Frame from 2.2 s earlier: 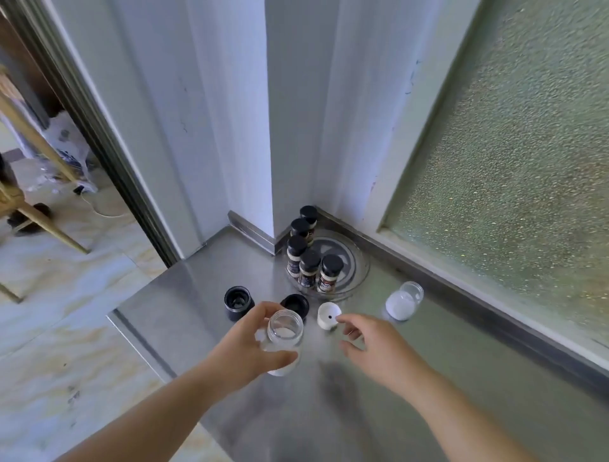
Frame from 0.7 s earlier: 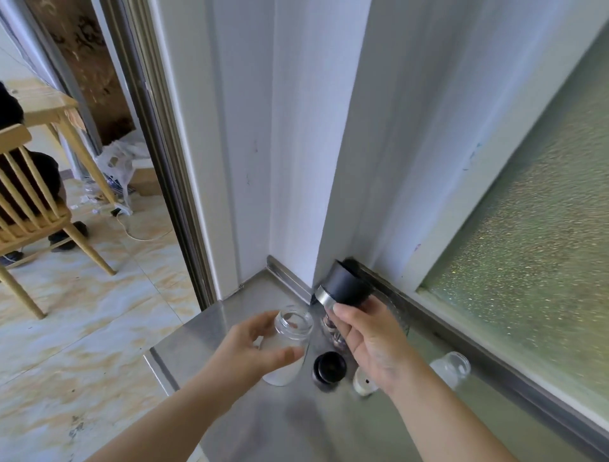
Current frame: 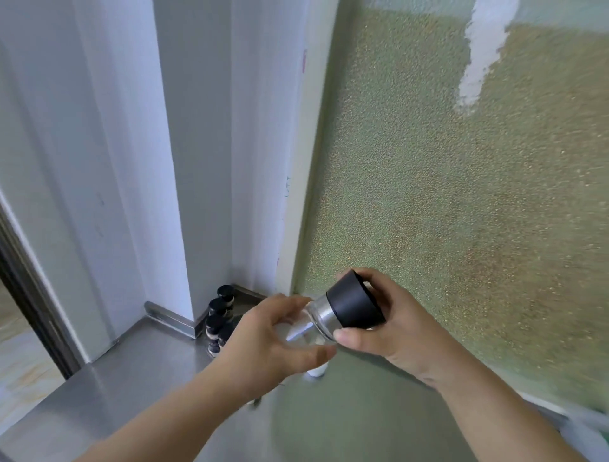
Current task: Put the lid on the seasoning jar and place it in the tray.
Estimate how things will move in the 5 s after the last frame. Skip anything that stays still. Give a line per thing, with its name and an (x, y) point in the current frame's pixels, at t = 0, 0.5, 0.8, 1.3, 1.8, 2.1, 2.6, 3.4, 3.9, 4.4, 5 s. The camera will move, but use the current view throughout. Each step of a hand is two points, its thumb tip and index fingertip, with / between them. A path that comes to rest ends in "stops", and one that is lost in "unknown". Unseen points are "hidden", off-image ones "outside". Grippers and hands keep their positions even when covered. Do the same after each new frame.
tall glass grinder jar: (300, 333) (335, 319) (324, 303) (338, 305) (347, 321) (359, 315) (366, 311) (357, 305) (337, 336) (294, 349) (277, 329)
black grinder lid: (348, 303) (408, 295) (380, 273) (377, 250) (387, 251) (410, 262) (414, 259) (395, 246) (365, 275) (303, 305) (287, 297)
left hand: (335, 353)/(324, 308) (383, 346)/(366, 295) (365, 324)/(347, 282) (377, 301)/(363, 282) (389, 305)/(375, 290) (409, 317)/(387, 289) (405, 318)/(385, 296) (394, 312)/(382, 283) (360, 335)/(358, 305) (282, 354)/(272, 316) (226, 396)/(241, 356)
right hand: (337, 341)/(336, 278) (374, 326)/(378, 275) (341, 292)/(350, 287) (340, 271)/(354, 252) (366, 293)/(348, 258) (369, 292)/(361, 271) (366, 281)/(374, 267) (369, 269)/(359, 256) (336, 305)/(330, 284) (290, 332)/(293, 294) (276, 317)/(281, 289)

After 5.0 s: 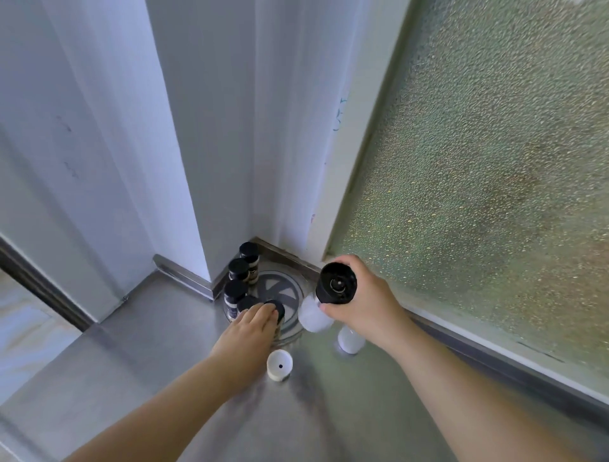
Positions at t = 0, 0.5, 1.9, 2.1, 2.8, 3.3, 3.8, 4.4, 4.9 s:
tall glass grinder jar: (315, 312) (276, 326) (276, 315) stops
black grinder lid: (336, 284) (283, 299) (277, 292) stops
cream-colored lid: (280, 365) (280, 365) (280, 365) (279, 364) (404, 419) outside outside outside (448, 421)
left hand: (251, 383)/(268, 335) (233, 363)/(253, 325) (246, 394)/(255, 364) (247, 379)/(252, 359) (366, 412)/(373, 380) outside outside outside (369, 373)/(356, 339)
right hand: (318, 306)/(325, 267) (277, 317)/(275, 284) (289, 370)/(288, 337) (277, 371)/(290, 349) (407, 446)/(415, 422) outside outside outside (444, 443)/(458, 416)

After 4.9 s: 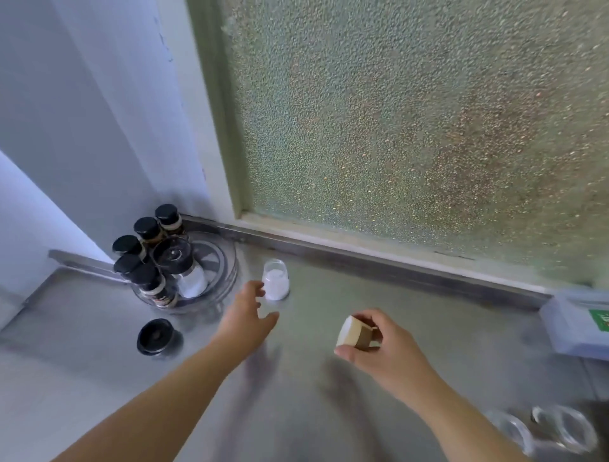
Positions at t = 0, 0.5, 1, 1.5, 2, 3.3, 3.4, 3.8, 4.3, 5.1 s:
cream-colored lid: (355, 334) (349, 316) (355, 294) (392, 350) (364, 353) (216, 235) (212, 235) (213, 245) stops
small glass jar of white seasoning: (276, 280) (282, 277) (311, 310) (333, 357) (310, 362) (213, 258) (211, 257) (214, 267) stops
steel lid with black rim: (155, 336) (155, 336) (155, 336) (155, 336) (155, 336) (155, 336) (155, 336) (155, 333) (167, 331) (482, 400)
left hand: (278, 309)/(264, 282) (294, 294)/(283, 269) (329, 345)/(334, 281) (358, 397)/(363, 316) (353, 426)/(349, 321) (158, 316)/(161, 289) (158, 315)/(162, 292) (137, 338)/(145, 320) (165, 344)/(162, 313) (458, 442)/(462, 387)
right hand: (335, 351)/(347, 324) (331, 333)/(340, 301) (339, 331)/(332, 272) (357, 401)/(372, 345) (339, 387)/(327, 332) (210, 250)/(209, 217) (210, 247)/(204, 218) (211, 261)/(206, 226) (223, 296)/(220, 270) (477, 415)/(489, 390)

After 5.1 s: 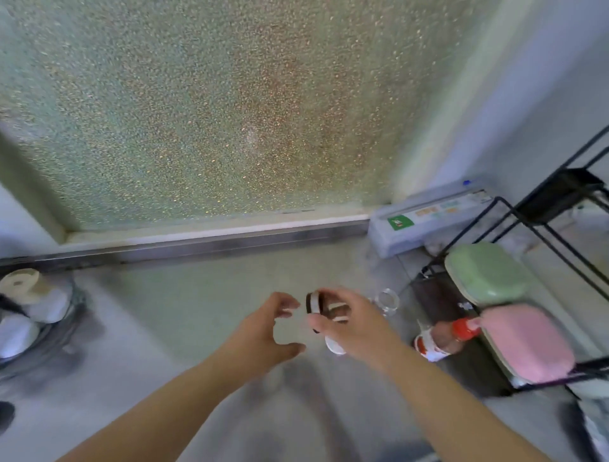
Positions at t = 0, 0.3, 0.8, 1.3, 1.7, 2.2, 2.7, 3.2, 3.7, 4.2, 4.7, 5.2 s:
glass jar with measuring marks: (336, 343) (339, 330) (332, 322) (258, 311) (208, 315) (192, 331) (195, 349) (187, 351) (185, 351) (106, 371) (10, 382) outside
steel lid with black rim: (317, 308) (363, 319) (358, 313) (290, 289) (256, 283) (247, 289) (253, 307) (254, 284) (251, 304) (186, 313) (104, 317) (49, 317)
left hand: (305, 346)/(299, 305) (351, 353)/(338, 310) (350, 349)/(345, 306) (283, 340)/(271, 269) (240, 349)/(230, 272) (242, 357)/(215, 259) (239, 371)/(217, 280) (235, 381)/(218, 293) (233, 367)/(210, 275) (187, 377)/(141, 276) (102, 390)/(73, 296) (42, 384)/(36, 295)
right hand: (306, 318)/(311, 296) (357, 332)/(354, 294) (356, 333)/(344, 290) (286, 327)/(263, 276) (258, 322)/(216, 270) (223, 328)/(216, 285) (195, 282)/(237, 339) (255, 349)/(200, 275) (192, 278)/(238, 338) (128, 365)/(117, 264) (51, 372)/(29, 315) outside

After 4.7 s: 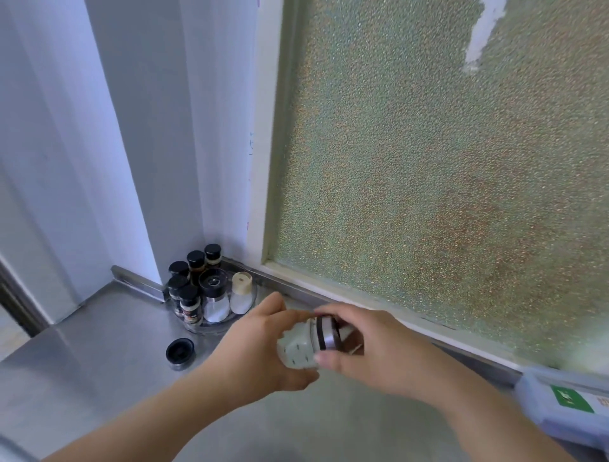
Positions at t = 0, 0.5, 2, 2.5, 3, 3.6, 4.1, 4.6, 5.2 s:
tall glass grinder jar: (216, 307) (216, 307) (216, 307) (215, 307) (214, 308) (196, 301) stops
black grinder lid: (213, 282) (213, 282) (213, 282) (213, 282) (209, 282) (195, 274) stops
glass jar with measuring marks: (297, 346) (277, 329) (272, 316) (272, 333) (260, 315) (233, 295) (226, 295) stops
steel lid with black rim: (329, 335) (301, 317) (291, 300) (299, 314) (283, 297) (241, 278) (225, 279) stops
steel lid with black rim: (181, 353) (181, 353) (181, 353) (181, 353) (181, 353) (181, 353) (181, 353) (183, 352) (328, 360)
left hand: (316, 381)/(319, 314) (290, 356)/(296, 302) (285, 336)/(291, 298) (269, 321)/(264, 275) (204, 299)/(215, 280) (183, 292)/(195, 269) (157, 346)/(163, 326) (186, 357)/(187, 330) (332, 379)/(340, 345)
right hand: (312, 352)/(307, 314) (278, 340)/(282, 292) (270, 320)/(276, 288) (276, 328)/(288, 308) (263, 309)/(273, 289) (233, 289)/(235, 267) (226, 288)/(219, 265) (244, 292)/(241, 271) (329, 347)/(326, 343)

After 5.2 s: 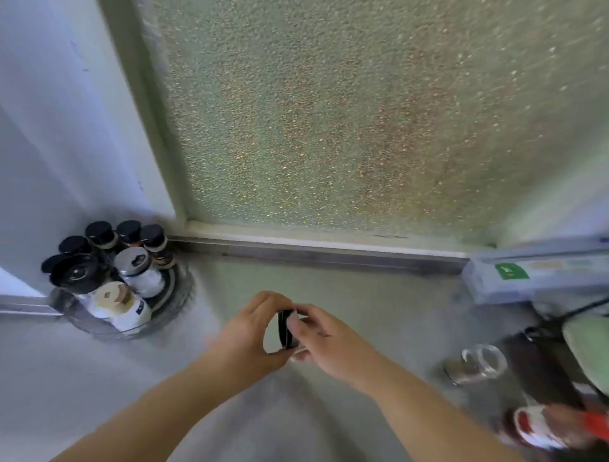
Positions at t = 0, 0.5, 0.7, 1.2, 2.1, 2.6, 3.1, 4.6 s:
steel lid with black rim: (288, 329) (538, 368) (575, 387) (551, 374) (350, 310) (363, 330) (380, 360) (257, 376)
glass jar of brown seasoning: (475, 366) (475, 366) (482, 366) (499, 375) (287, 332) (292, 329) (303, 361) (203, 412)
left hand: (298, 352)/(298, 310) (455, 387)/(444, 342) (486, 396)/(473, 348) (503, 405)/(517, 361) (322, 382)/(319, 257) (323, 378)/(320, 255) (344, 421)/(335, 269) (261, 450)/(248, 328)
right hand: (285, 317)/(281, 309) (523, 382)/(528, 344) (559, 396)/(561, 355) (536, 393)/(536, 344) (344, 351)/(315, 267) (354, 331)/(304, 252) (360, 328)/(319, 262) (218, 414)/(212, 344)

